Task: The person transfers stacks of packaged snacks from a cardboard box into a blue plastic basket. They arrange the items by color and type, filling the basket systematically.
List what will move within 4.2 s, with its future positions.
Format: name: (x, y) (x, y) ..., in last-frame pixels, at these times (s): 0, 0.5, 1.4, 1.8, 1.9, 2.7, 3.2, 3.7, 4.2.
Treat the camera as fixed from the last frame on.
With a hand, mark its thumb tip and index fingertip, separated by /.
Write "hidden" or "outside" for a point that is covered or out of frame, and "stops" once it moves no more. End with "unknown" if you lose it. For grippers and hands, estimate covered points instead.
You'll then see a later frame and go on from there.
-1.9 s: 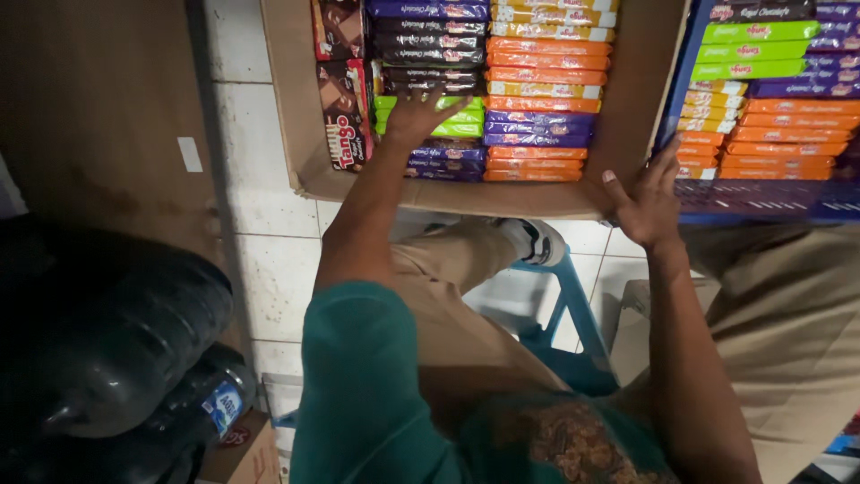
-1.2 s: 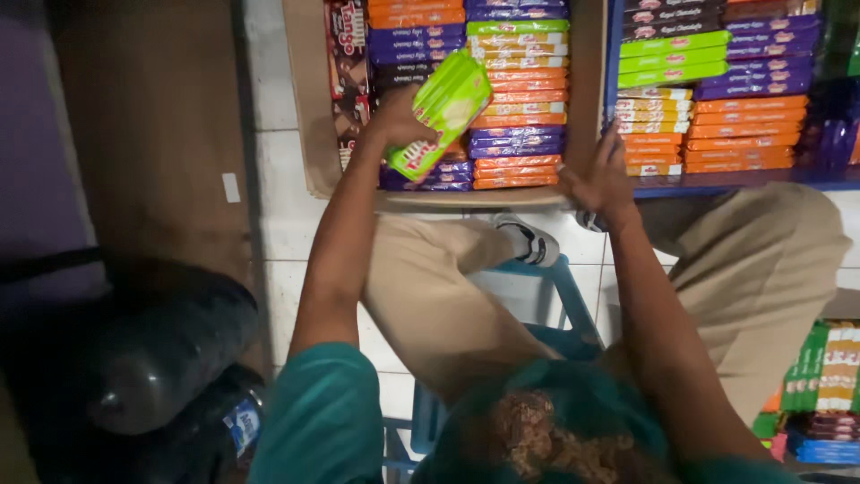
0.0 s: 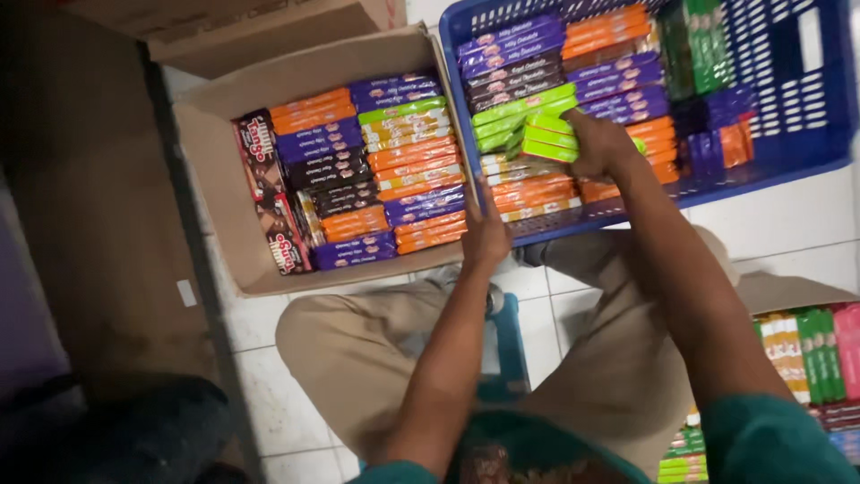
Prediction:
stack of lime green wafer packs: (567, 138) (534, 161) (532, 144) stops
left hand: (506, 228)/(482, 177) (508, 233)/(479, 182) (530, 222)/(499, 184) (425, 231)/(426, 213) (374, 227)/(377, 219) (385, 256)/(386, 229) (379, 249)/(388, 226) (382, 245)/(380, 230) (401, 235)/(398, 232)
right hand: (564, 168)/(562, 120) (530, 167)/(510, 150) (495, 180)/(483, 143) (465, 216)/(491, 168) (466, 217)/(487, 173) (461, 219)/(489, 167) (459, 215)/(487, 162) stops

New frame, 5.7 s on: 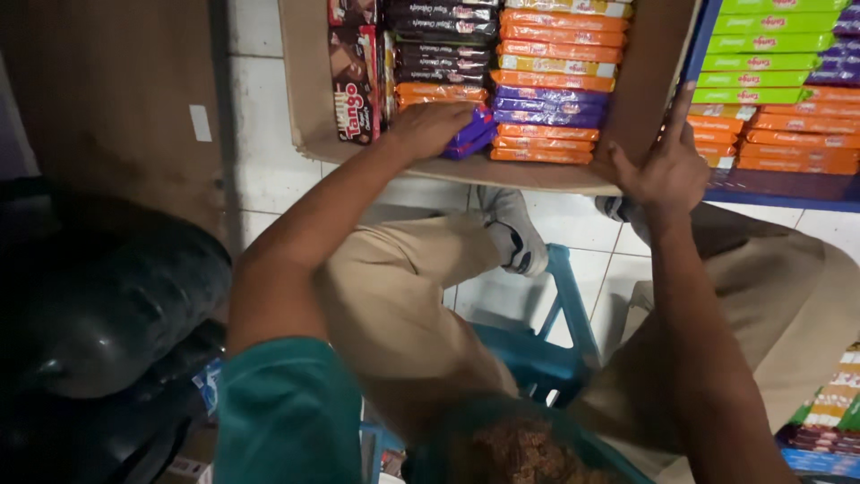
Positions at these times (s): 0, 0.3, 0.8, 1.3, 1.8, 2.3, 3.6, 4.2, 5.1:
stack of purple wafer packs: (450, 132) (428, 135) (425, 133) (476, 113) (676, 277) (825, 140) (756, 119) stops
left hand: (457, 135)/(475, 119) (487, 161)/(480, 133) (501, 113)/(467, 98) (474, 136)/(495, 88) (616, 287)/(673, 249) (663, 173)/(637, 92) (695, 200)/(649, 113) (496, 95)/(496, 100) (480, 117)/(489, 120)
right hand: (611, 139)/(693, 90) (609, 141)/(688, 88) (609, 151)/(686, 83) (612, 152)/(687, 83) (665, 271)/(672, 175) (836, 167)/(859, 99) (663, 101)/(687, 50) (652, 108)/(708, 67) (642, 102)/(708, 60)

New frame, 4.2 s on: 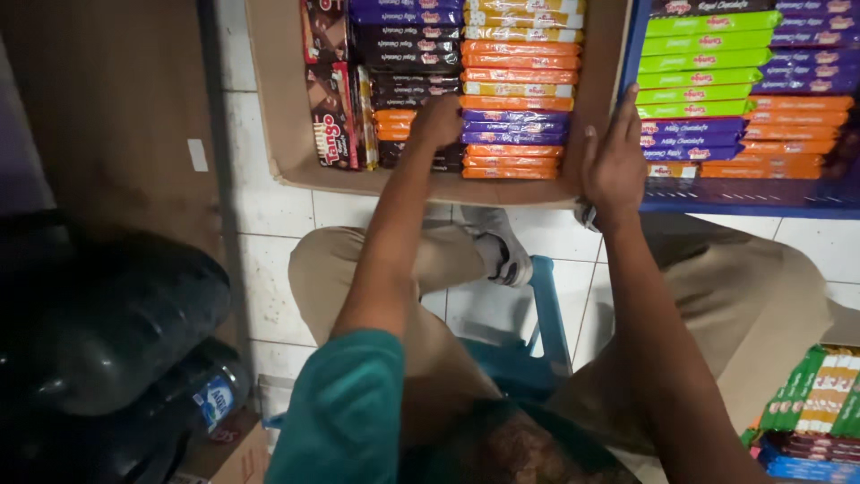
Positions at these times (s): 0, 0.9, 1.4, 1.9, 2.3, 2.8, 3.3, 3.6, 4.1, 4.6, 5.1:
stack of purple wafer packs: (515, 128) (515, 128) (529, 124) (529, 129) (529, 129) (684, 149) (859, 63) outside outside outside hidden
left hand: (459, 118)/(460, 122) (451, 137)/(459, 140) (516, 129)/(516, 103) (518, 130)/(556, 106) (544, 162)/(548, 105) (670, 202)/(732, 112) (658, 86)/(624, 31) (621, 94)/(611, 45) (627, 95)/(612, 55) (622, 101)/(606, 58) (587, 113)/(605, 51)
right hand: (590, 127)/(633, 88) (581, 121)/(634, 82) (579, 117)/(636, 78) (563, 126)/(631, 77) (567, 123)/(631, 73) (670, 215)/(700, 88) (835, 107)/outside outside outside outside (553, 226)/(608, 174)

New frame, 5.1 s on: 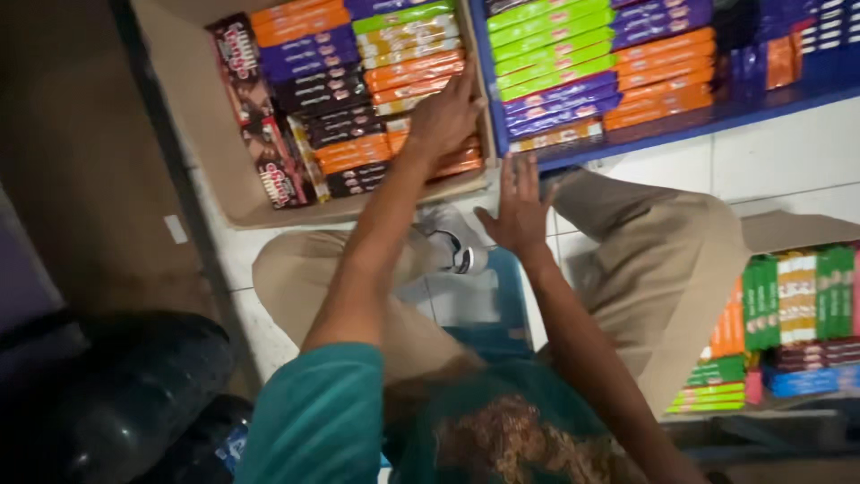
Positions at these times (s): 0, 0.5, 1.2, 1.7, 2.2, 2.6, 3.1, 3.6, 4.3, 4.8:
single orange wafer pack: (403, 137) (440, 127) (434, 122) (418, 137) (604, 104) (571, 129) (557, 140) (583, 124) stops
stack of orange wafer packs: (454, 160) (454, 160) (454, 160) (454, 160) (454, 160) (454, 160) (454, 160) (454, 160) (449, 156) (442, 138)
left hand: (481, 109)/(475, 54) (425, 140)/(403, 125) (405, 121)/(385, 123) (400, 150)/(350, 98) (489, 160)/(474, 127) (483, 169)/(505, 134) (487, 182)/(507, 135) (462, 167)/(463, 141) (443, 167)/(457, 147) (425, 166)/(436, 114)
right hand: (479, 213)/(507, 155) (486, 190)/(495, 124) (485, 190)/(496, 124) (472, 184)/(507, 104) (618, 116)/(601, 85) (581, 127)/(567, 124) (546, 143)/(540, 139) (512, 131)/(519, 123) (492, 132)/(514, 120) (497, 129)/(518, 112)

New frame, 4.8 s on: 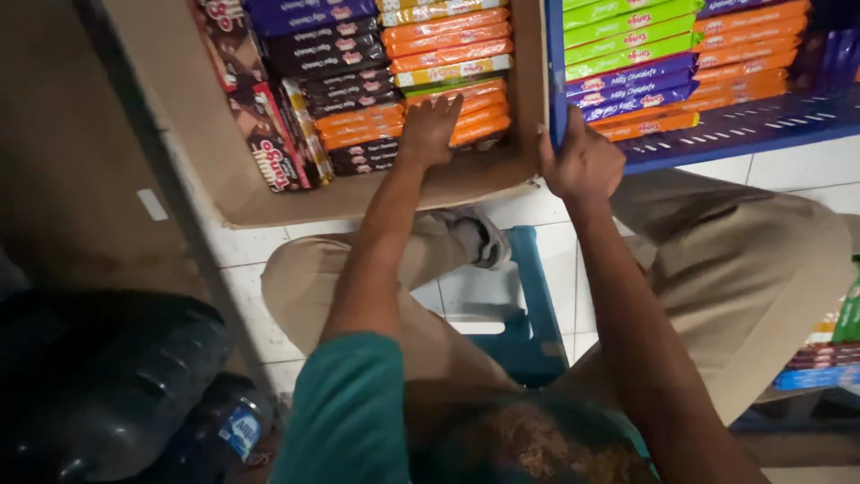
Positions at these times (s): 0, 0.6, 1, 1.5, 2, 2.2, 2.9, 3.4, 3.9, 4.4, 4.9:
stack of orange wafer packs: (468, 126) (532, 157) (767, 81) outside outside outside outside hidden hidden hidden hidden
yellow and white wafer pack: (453, 71) (453, 71) (453, 71) (453, 71) (453, 71) (453, 71) (453, 71) (453, 71) (476, 77) (484, 79) (618, 145)
left hand: (444, 153)/(460, 94) (525, 153)/(504, 125) (614, 102)/(571, 47) (571, 97)/(559, 55) (574, 100)/(567, 65) (573, 99)/(566, 66) (562, 79)/(550, 45) (446, 90)/(456, 74) (459, 83)/(463, 78) (446, 100)/(447, 78) (558, 140)/(565, 124)
right hand: (544, 133)/(570, 112) (595, 138)/(596, 90) (712, 102)/(777, 18) outside outside outside (559, 87)/(574, 36) (551, 127)/(586, 77) (541, 121)/(581, 74) (523, 124)/(580, 72) (609, 161)/(588, 96)

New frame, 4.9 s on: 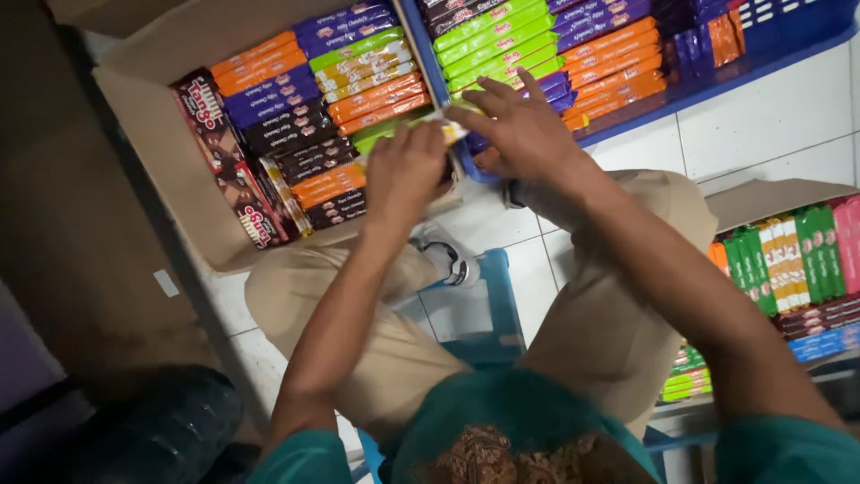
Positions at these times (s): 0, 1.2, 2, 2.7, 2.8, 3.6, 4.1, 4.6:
yellow and white wafer pack: (446, 130) (591, 96) (587, 106) (539, 123) (529, 131) stops
left hand: (432, 146)/(433, 133) (480, 161)/(495, 152) (485, 161)/(493, 154) (488, 157)/(484, 130) (489, 160)/(485, 132) (488, 164)/(487, 132) (495, 164)/(487, 143) (382, 140)/(385, 133)
right hand: (490, 158)/(448, 110) (602, 100)/(599, 85) (588, 121)/(576, 113) (535, 144)/(511, 120) (534, 117)/(563, 103) (531, 140)/(573, 75) (499, 102)/(536, 43) (404, 151)/(409, 109)

